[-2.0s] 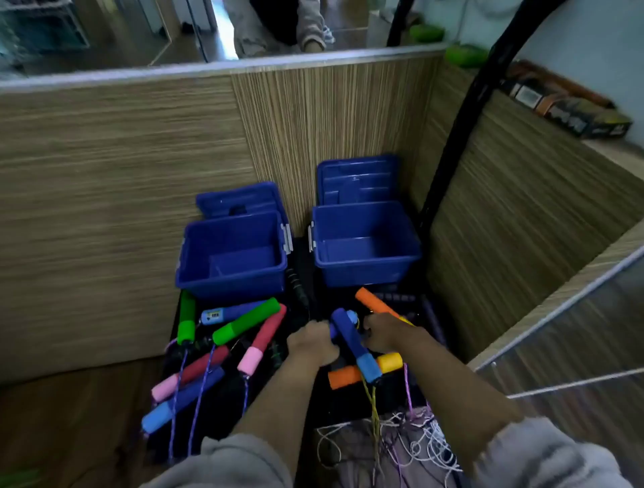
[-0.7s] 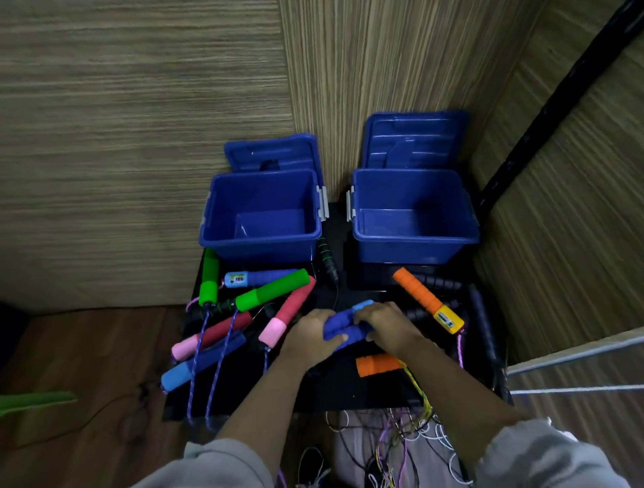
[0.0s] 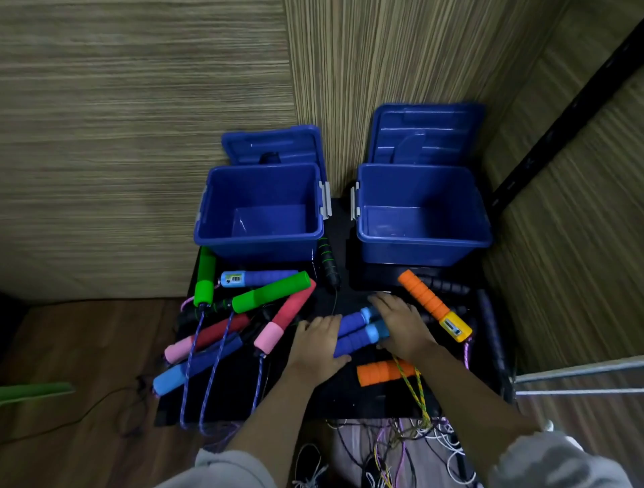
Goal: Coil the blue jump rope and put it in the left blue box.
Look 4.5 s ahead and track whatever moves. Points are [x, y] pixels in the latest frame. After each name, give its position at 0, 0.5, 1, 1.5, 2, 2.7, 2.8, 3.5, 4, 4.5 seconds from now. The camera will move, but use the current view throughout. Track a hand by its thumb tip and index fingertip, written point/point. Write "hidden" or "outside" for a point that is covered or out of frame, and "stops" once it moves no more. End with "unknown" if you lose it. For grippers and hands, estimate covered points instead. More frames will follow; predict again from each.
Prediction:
blue jump rope with yellow-green cord: [357, 332] [360, 334] [364, 305] [397, 292] [404, 243] [399, 88] [396, 83] [215, 22] [414, 173] [331, 53]
left hand: [352, 354]/[341, 312] [355, 359]/[344, 315] [354, 329]/[349, 280] [409, 315]/[401, 273] [405, 263]/[414, 208] [423, 96]/[409, 12] [418, 88]/[399, 11] [257, 39]/outside [413, 188]/[436, 75] [341, 71]/outside
right hand: [378, 342]/[368, 297] [380, 341]/[366, 303] [378, 312]/[369, 283] [415, 293]/[408, 268] [442, 255]/[445, 200] [403, 174]/[391, 177] [401, 174]/[395, 186] [519, 206]/[488, 207] outside [350, 156]/[317, 176]

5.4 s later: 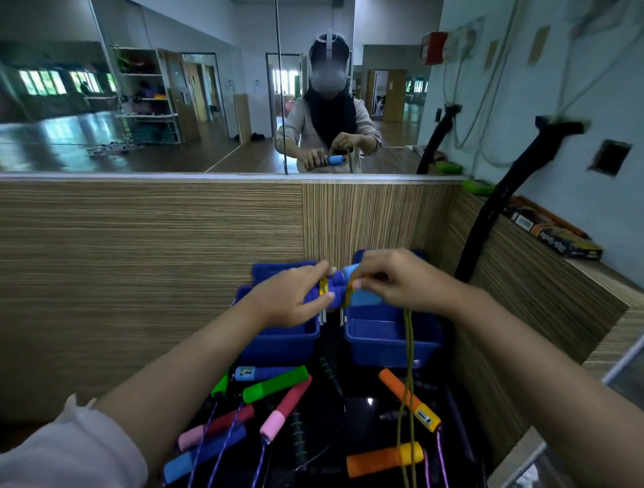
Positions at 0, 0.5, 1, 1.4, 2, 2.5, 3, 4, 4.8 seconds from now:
blue jump rope with yellow-green cord: [337, 289] [362, 295] [334, 309] [324, 312] [340, 273] [333, 320] [332, 292] [334, 324] [307, 266]
left hand: [333, 295]/[332, 275] [363, 313]/[375, 259] [330, 328]/[348, 287] [321, 332]/[338, 297] [340, 289]/[341, 248] [329, 322]/[334, 290] [334, 304]/[337, 260] [339, 338]/[337, 303] [311, 273]/[300, 243]
right hand: [352, 285]/[349, 286] [368, 265]/[363, 266] [370, 285]/[354, 277] [378, 289]/[359, 276] [342, 296]/[346, 294] [342, 297]/[338, 295] [349, 294]/[350, 299] [358, 330]/[355, 332] [331, 336]/[325, 336]

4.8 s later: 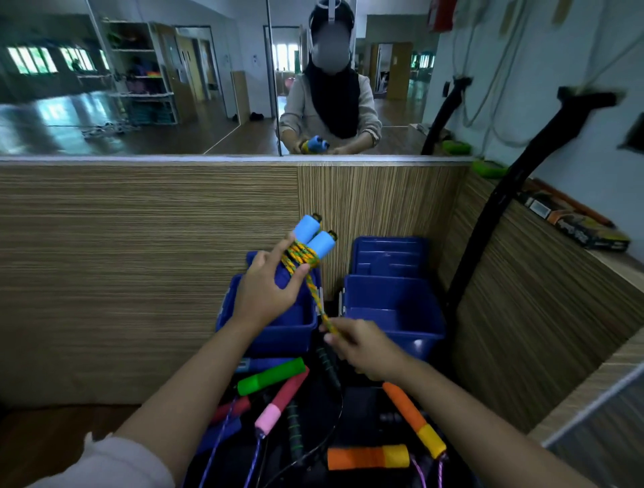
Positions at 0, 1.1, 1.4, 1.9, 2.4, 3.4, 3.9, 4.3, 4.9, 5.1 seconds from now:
blue jump rope with yellow-green cord: [300, 258] [323, 311] [325, 327] [313, 298] [324, 302] [348, 302] [339, 302] [351, 315] stops
left hand: [304, 265]/[292, 232] [328, 328]/[327, 268] [325, 346]/[334, 283] [319, 310]/[304, 263] [335, 316]/[316, 270] [367, 325]/[337, 262] [353, 325]/[332, 263] [369, 333]/[356, 258] [369, 327]/[366, 264] [369, 332]/[370, 271]
right hand: [326, 333]/[320, 332] [352, 280]/[343, 267] [353, 292]/[344, 285] [350, 297]/[343, 297] [362, 274]/[364, 278] [374, 284]/[382, 274] [367, 285]/[379, 276] [368, 288]/[372, 279] [369, 295]/[376, 274] [372, 296]/[377, 278]

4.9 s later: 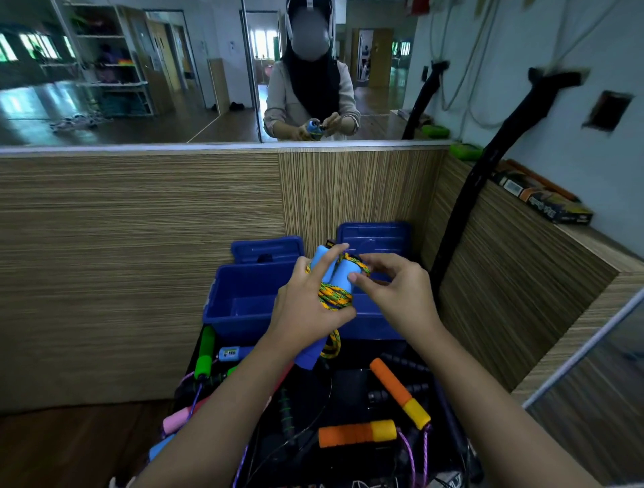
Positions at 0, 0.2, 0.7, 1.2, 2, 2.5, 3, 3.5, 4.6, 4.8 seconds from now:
blue jump rope with yellow-green cord: [332, 297] [334, 299] [335, 306] [323, 288] [323, 292] [325, 297] [319, 296] [320, 302] [293, 287] [259, 273]
left hand: [352, 306]/[348, 245] [353, 311]/[351, 251] [360, 315]/[350, 259] [346, 287]/[326, 231] [323, 262]/[325, 260] [310, 259]/[309, 242] [312, 253]/[303, 240] [301, 266]/[300, 255] [284, 267]/[266, 256] [246, 250]/[234, 242]
right hand: [352, 275]/[358, 255] [355, 276]/[360, 258] [344, 285]/[349, 279] [343, 292]/[346, 278] [316, 305]/[333, 274] [321, 329]/[338, 271] [328, 335]/[333, 263] [341, 308]/[339, 295] [291, 288]/[289, 279] [258, 275]/[256, 272]

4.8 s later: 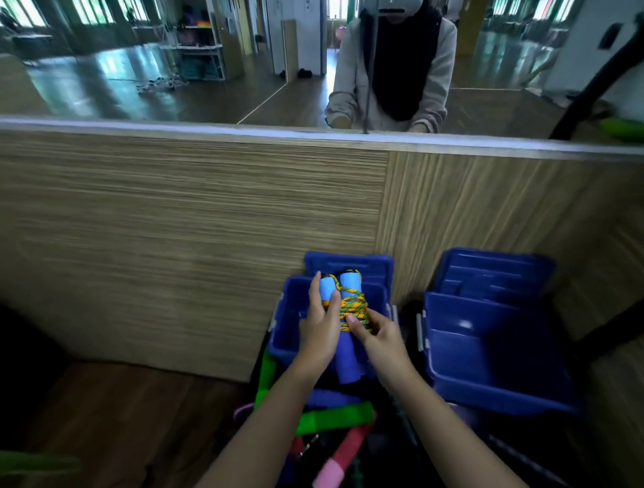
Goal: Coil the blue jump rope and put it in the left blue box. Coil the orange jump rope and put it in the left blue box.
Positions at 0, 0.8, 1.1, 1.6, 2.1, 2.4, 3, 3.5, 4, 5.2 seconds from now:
blue jump rope with yellow-green cord: [348, 316] [309, 324] stops
left hand: [337, 287]/[320, 269] [292, 321]/[282, 290] [287, 325]/[281, 288] [296, 325]/[288, 310] outside/[444, 447] outside outside outside [491, 477]/[485, 396] [506, 319]/[484, 259]
right hand: [347, 320]/[343, 314] [296, 326]/[328, 307] [303, 340]/[317, 311] [315, 332]/[329, 315] [483, 466]/[484, 437] outside outside outside [543, 475]/[529, 412] [467, 368]/[453, 359]

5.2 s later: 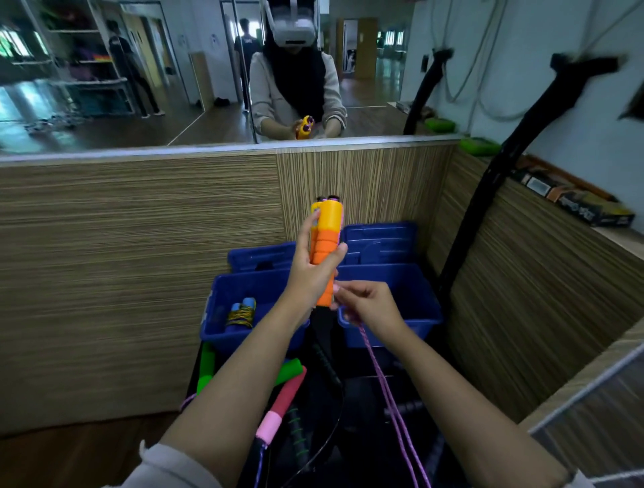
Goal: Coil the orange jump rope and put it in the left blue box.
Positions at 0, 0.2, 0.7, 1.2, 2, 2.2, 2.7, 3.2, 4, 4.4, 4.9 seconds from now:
orange jump rope with pink cord: [326, 247] [283, 229] [320, 268] [323, 252] [327, 280] [253, 208] [314, 304] [217, 211] [217, 223] [297, 323] [303, 296]
left hand: [346, 245]/[324, 209] [304, 224]/[273, 193] [325, 289]/[329, 242] [330, 282]/[322, 210] [341, 328]/[325, 217] [274, 232]/[247, 174] [316, 346]/[318, 260] [243, 230]/[214, 180] [243, 241]/[210, 191] [304, 352]/[303, 286] [323, 329]/[299, 257]
right hand: [335, 288]/[327, 286] [345, 302]/[336, 292] [387, 239]/[378, 240] [328, 267]/[332, 278] [324, 252]/[318, 254] [300, 296]/[288, 299] [321, 259]/[321, 265] [300, 319]/[290, 322] [296, 316]/[295, 323] [304, 280]/[301, 277] [324, 271]/[313, 271]

